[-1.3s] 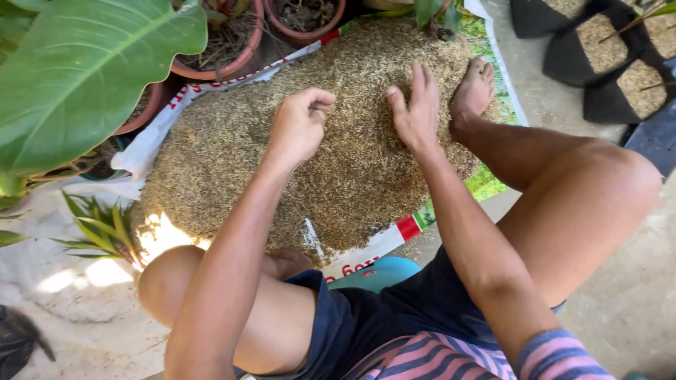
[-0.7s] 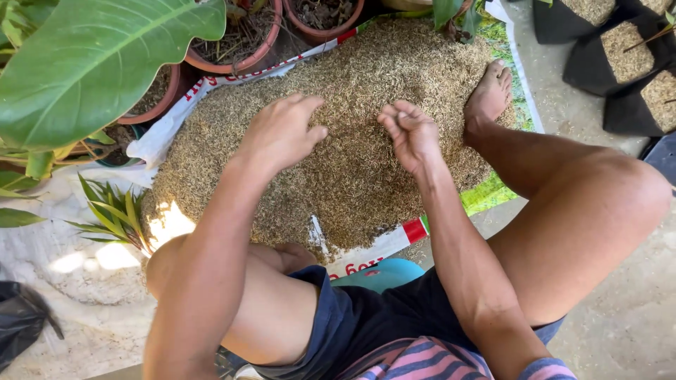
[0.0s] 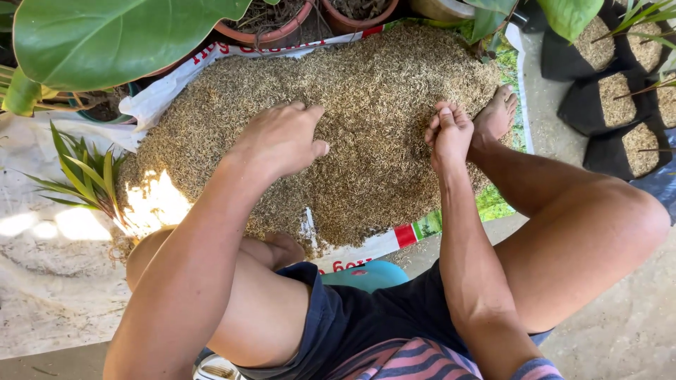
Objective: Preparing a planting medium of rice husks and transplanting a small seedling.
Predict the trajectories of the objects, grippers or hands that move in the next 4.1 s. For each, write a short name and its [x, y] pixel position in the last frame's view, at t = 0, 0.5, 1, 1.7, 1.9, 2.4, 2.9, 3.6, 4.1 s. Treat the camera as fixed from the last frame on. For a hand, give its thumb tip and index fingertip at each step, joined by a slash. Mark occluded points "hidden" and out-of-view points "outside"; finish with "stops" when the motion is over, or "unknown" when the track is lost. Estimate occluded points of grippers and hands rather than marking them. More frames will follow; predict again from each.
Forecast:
right hand: [448, 107]/[440, 105] [436, 110]/[427, 114] [453, 103]/[438, 119] [414, 114]/[417, 98] [412, 127]/[401, 114] [448, 93]/[434, 97] [439, 110]/[435, 101] [437, 92]/[436, 113] [415, 126]/[407, 107]

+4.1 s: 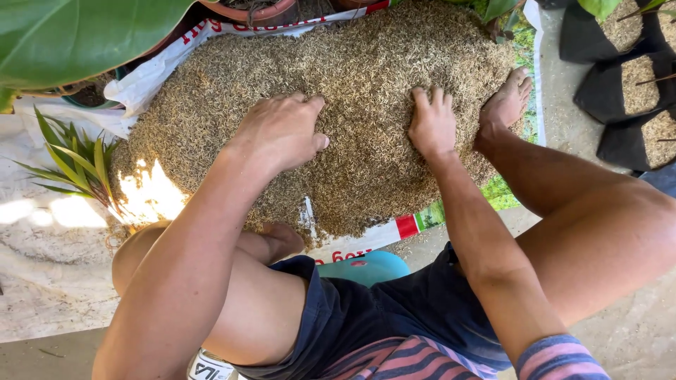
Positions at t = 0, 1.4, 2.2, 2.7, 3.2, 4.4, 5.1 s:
right hand: [423, 112]/[415, 91] [451, 86]/[445, 71] [415, 113]/[413, 95] [443, 78]/[466, 83] [458, 58]/[493, 71] [432, 112]/[428, 92] [478, 71]/[468, 84]

